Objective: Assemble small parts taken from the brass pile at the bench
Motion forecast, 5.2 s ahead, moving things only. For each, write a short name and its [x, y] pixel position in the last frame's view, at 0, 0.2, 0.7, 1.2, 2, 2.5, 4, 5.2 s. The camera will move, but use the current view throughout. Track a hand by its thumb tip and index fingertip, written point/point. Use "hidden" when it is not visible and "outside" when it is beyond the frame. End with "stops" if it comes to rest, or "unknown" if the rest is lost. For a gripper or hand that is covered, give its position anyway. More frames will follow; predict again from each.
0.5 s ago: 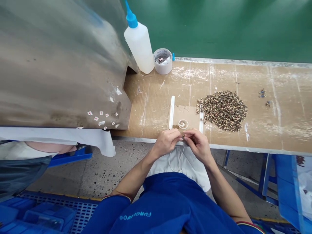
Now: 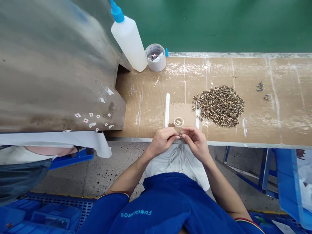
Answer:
small brass part: [181, 134] [180, 136] [180, 138] [179, 138] [179, 134] [179, 133] [143, 125] [182, 136]
small grey-blue part: [178, 135] [178, 137] [178, 138] [178, 138] [177, 135] [177, 135] [142, 128] [180, 136]
left hand: [179, 135]/[176, 140] [180, 137]/[177, 140] [179, 137]/[177, 143] [179, 138]/[178, 140] [180, 137]/[179, 137] [179, 134]/[177, 139] [139, 126]/[144, 138] [181, 136]/[175, 145]
right hand: [182, 135]/[181, 130] [183, 135]/[180, 134] [180, 137]/[182, 143] [179, 136]/[179, 140] [179, 135]/[178, 136] [179, 134]/[180, 137] [186, 134]/[183, 134] [183, 137]/[181, 139]

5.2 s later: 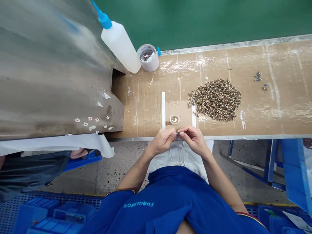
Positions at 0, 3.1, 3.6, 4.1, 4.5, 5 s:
small brass part: [178, 133] hidden hidden hidden [258, 95] [258, 95]
small grey-blue part: [176, 133] hidden hidden hidden [255, 94] [255, 94]
small grey-blue part: hidden hidden hidden hidden [140, 137] [168, 134]
right hand: [179, 134]/[178, 136] [269, 104]/[248, 111] unknown

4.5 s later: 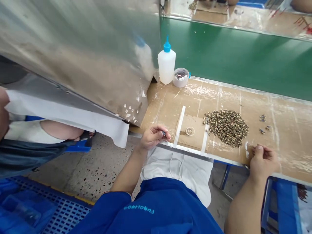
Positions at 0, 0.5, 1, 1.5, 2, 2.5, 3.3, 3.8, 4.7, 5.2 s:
small grey-blue part: [164, 135] [184, 140] [183, 139] [183, 138] [183, 139] [182, 140] [186, 141] stops
thin wooden toothpick: hidden hidden [191, 131] [192, 130] [190, 130] [190, 130] [194, 138] stops
left hand: [163, 133]/[164, 134] [186, 139]/[185, 140] [185, 138]/[186, 141] [185, 137]/[184, 139] [184, 137]/[183, 140] [186, 139]/[185, 141] [187, 140]/[188, 143] stops
right hand: [257, 143]/[257, 147] [217, 142]/[215, 141] [195, 131]/[193, 132] [193, 128]/[191, 132] [191, 131]/[189, 134] [194, 131]/[191, 134] [201, 137]/[197, 139] stops

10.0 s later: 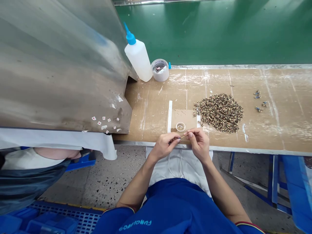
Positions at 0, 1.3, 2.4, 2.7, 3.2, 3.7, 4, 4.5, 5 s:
small brass part: hidden hidden [201, 125] [201, 125] [201, 129] [194, 132] [187, 134] [183, 136] [182, 137]
right hand: [189, 133]/[186, 133] [192, 134]/[189, 134] [205, 127]/[202, 125] [203, 126]/[200, 126] [201, 129]/[200, 126] [197, 133]/[192, 133] [187, 136]/[187, 135] [183, 136]/[184, 137] [182, 137]/[183, 138]

